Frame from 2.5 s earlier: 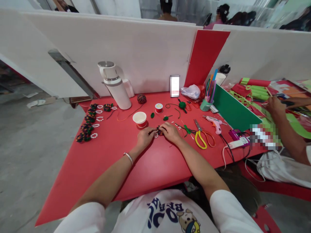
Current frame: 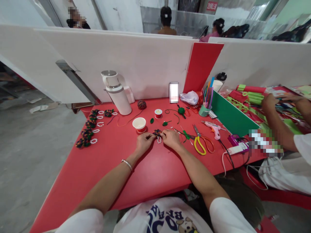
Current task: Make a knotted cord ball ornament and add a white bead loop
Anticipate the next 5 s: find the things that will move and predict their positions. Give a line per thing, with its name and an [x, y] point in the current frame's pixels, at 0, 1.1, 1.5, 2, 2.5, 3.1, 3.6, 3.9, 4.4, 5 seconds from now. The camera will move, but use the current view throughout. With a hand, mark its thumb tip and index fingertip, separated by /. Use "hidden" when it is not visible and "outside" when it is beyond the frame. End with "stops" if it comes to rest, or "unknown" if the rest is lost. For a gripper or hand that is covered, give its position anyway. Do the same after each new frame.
right hand: [161, 134]/[162, 137] [158, 135]/[155, 136] [157, 137]/[155, 136] [157, 137]/[157, 137] [158, 137]/[158, 138] [157, 136]/[159, 137] [161, 135]/[160, 135] [161, 134]/[159, 135] [161, 133]/[164, 138] [158, 135]/[157, 138]

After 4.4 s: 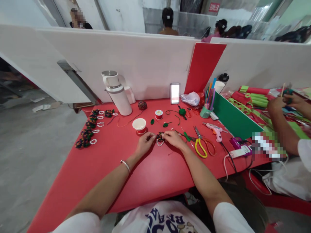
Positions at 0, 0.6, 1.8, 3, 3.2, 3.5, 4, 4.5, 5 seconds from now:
right hand: [161, 134]/[165, 140] [158, 137]/[157, 139] [157, 140]/[159, 141] [160, 135]/[159, 134] [160, 135]/[158, 136] [161, 134]/[162, 138] [162, 138]/[161, 140] [161, 135]/[161, 139] [159, 137]/[158, 141]

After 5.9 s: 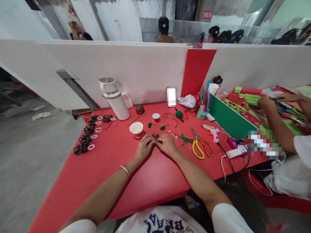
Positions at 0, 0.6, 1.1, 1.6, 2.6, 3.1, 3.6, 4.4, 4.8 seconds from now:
left hand: [154, 140]/[155, 142] [154, 140]/[155, 143] [153, 140]/[154, 142] [151, 139]/[152, 142] [153, 141]/[151, 144] [153, 142]/[155, 143] [153, 141]/[154, 143] [154, 143]/[153, 147] [155, 142]/[151, 148]
right hand: [154, 142]/[154, 142] [156, 142]/[157, 143] [154, 140]/[157, 141] [158, 138]/[161, 140] [155, 142]/[157, 143] [157, 140]/[157, 141] [157, 141]/[158, 142] [157, 144]/[158, 145] [157, 144]/[158, 145]

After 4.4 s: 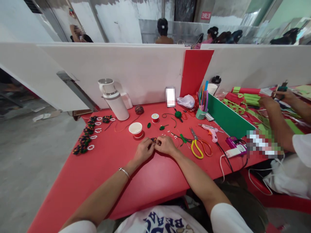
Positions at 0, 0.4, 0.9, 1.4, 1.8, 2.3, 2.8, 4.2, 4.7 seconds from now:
dark multicolored cord ball ornament with white bead loop: [154, 140] [154, 141] [153, 140] [153, 140] [153, 143] [152, 144] [154, 145] stops
left hand: [153, 143]/[152, 147] [154, 142]/[150, 148] [152, 144]/[156, 142] [152, 145]/[154, 145] [152, 145]/[151, 150] [152, 146]/[153, 144] [152, 146]/[153, 150] [152, 145]/[153, 148] [151, 144]/[152, 148]
right hand: [156, 144]/[157, 145] [156, 144]/[157, 145] [156, 144]/[156, 145] [156, 145]/[156, 146] [157, 145]/[157, 146] [157, 145]/[158, 146] [156, 145]/[157, 146] [155, 144]/[157, 145] [157, 137]/[157, 138]

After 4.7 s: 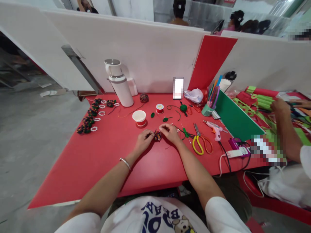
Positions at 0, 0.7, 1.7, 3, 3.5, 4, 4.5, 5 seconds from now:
left hand: [153, 134]/[154, 137] [154, 134]/[155, 138] [154, 135]/[153, 139] [154, 134]/[155, 137] [156, 134]/[156, 137] [155, 133]/[153, 136] [154, 135]/[153, 128] [152, 134]/[155, 135]
right hand: [160, 128]/[159, 129] [156, 132]/[158, 134] [156, 134]/[158, 135] [154, 132]/[156, 135] [153, 132]/[153, 132] [154, 134]/[153, 134] stops

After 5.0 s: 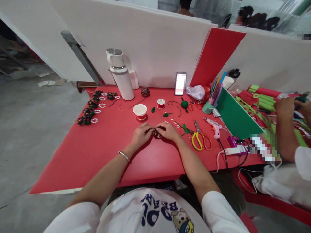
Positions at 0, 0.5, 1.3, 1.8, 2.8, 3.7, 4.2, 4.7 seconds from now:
scissors with yellow and orange handles: [199, 135] [199, 135] [198, 136] [198, 137] [163, 154] [159, 149] [157, 145] [159, 143]
right hand: [157, 129]/[155, 129] [162, 123]/[160, 122] [198, 139]/[201, 134] [201, 140]/[204, 135] [161, 153]/[158, 149] [154, 147]/[153, 146] [151, 144]/[150, 141] [153, 141]/[152, 140]

